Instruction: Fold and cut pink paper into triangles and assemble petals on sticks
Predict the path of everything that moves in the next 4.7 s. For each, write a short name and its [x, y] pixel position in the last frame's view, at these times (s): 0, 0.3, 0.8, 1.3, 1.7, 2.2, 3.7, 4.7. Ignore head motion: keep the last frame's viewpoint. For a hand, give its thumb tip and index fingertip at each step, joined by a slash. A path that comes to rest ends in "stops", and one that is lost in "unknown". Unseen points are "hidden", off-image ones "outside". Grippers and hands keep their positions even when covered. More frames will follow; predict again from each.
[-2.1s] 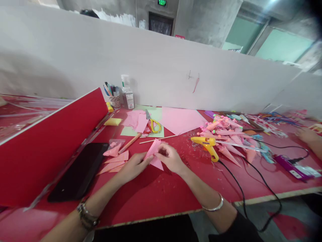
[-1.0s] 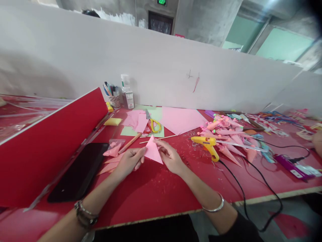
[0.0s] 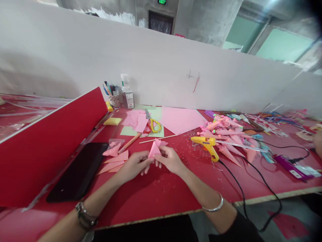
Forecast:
folded pink paper triangle: [154, 151] [156, 155] [157, 165] [158, 160] [154, 150] [153, 152] [147, 143] [146, 143]
folded pink paper petal: [161, 143] [161, 143] [161, 143] [161, 143] [161, 143] [161, 143] [155, 149] [159, 150]
left hand: [155, 159]/[154, 165] [157, 164]/[158, 169] [156, 172]/[149, 177] [156, 162]/[152, 172] [152, 153]/[147, 163] [153, 159]/[145, 173] [148, 150]/[151, 157] [149, 149]/[147, 162]
right hand: [153, 155]/[153, 152] [152, 158]/[153, 164] [153, 157]/[161, 170] [159, 147]/[162, 159] [152, 156]/[154, 166] [154, 155]/[154, 169] [162, 149]/[157, 147] [159, 145]/[159, 145]

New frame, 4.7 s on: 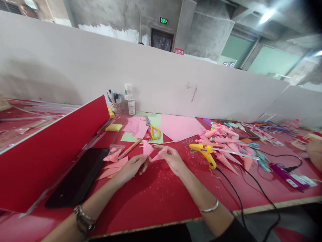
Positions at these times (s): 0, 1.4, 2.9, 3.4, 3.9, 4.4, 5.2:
folded pink paper triangle: [147, 149] [139, 141] [138, 139] [139, 140] [146, 144] [147, 145] [150, 150]
folded pink paper petal: [160, 155] [150, 157] stops
thin wooden stick: [157, 145] [155, 144] [154, 145] [156, 154] [168, 156] [167, 155] [162, 153]
left hand: [150, 155]/[147, 168] [141, 149]/[145, 154] [134, 147]/[136, 155] [135, 148]/[137, 155] [140, 150]/[140, 156] [141, 149]/[143, 155] [146, 155]/[147, 161]
right hand: [160, 152]/[159, 151] [163, 144]/[158, 142] [151, 156]/[156, 147] [160, 150]/[154, 148] [159, 154]/[159, 158] [161, 144]/[158, 136] [169, 149]/[166, 144]

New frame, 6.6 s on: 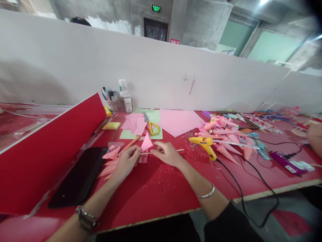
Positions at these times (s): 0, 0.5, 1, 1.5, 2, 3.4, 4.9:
folded pink paper triangle: [147, 143] [150, 148] [150, 147] [148, 148] [147, 149] [149, 153] [153, 161]
thin wooden stick: [162, 152] [161, 152] [161, 151] [158, 153] [157, 154] [162, 156] [168, 162]
left hand: [142, 149]/[140, 158] [145, 155]/[140, 162] [149, 155]/[146, 163] [147, 154]/[146, 161] [146, 152]/[145, 161] [143, 150]/[146, 154] [144, 160]/[139, 174]
right hand: [150, 152]/[153, 151] [153, 150]/[154, 153] [154, 147]/[157, 153] [151, 150]/[149, 153] [150, 154]/[148, 155] [147, 157]/[145, 156] [150, 166]/[146, 162]

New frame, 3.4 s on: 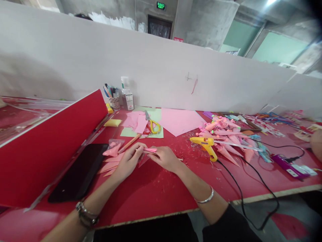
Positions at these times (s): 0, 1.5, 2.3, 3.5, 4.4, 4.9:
folded pink paper triangle: [150, 151] [153, 159] [157, 177] [157, 179] [157, 167] [161, 162]
thin wooden stick: [162, 155] [168, 161] [172, 176] [172, 180] [167, 168] [171, 165]
left hand: [144, 148]/[146, 152] [144, 158]/[139, 172] [148, 181]/[143, 186] [148, 183]/[145, 190] [147, 171]/[140, 181] [153, 167]/[152, 169]
right hand: [148, 155]/[146, 154] [150, 164]/[146, 160] [153, 183]/[153, 183] [154, 185]/[149, 188] [153, 173]/[150, 176] [158, 166]/[158, 175]

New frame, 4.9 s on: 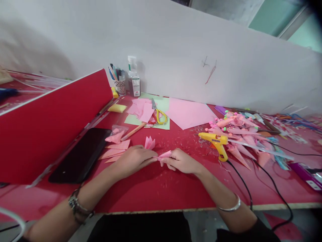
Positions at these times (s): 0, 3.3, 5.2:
thin wooden stick: [176, 160] [171, 156] hidden

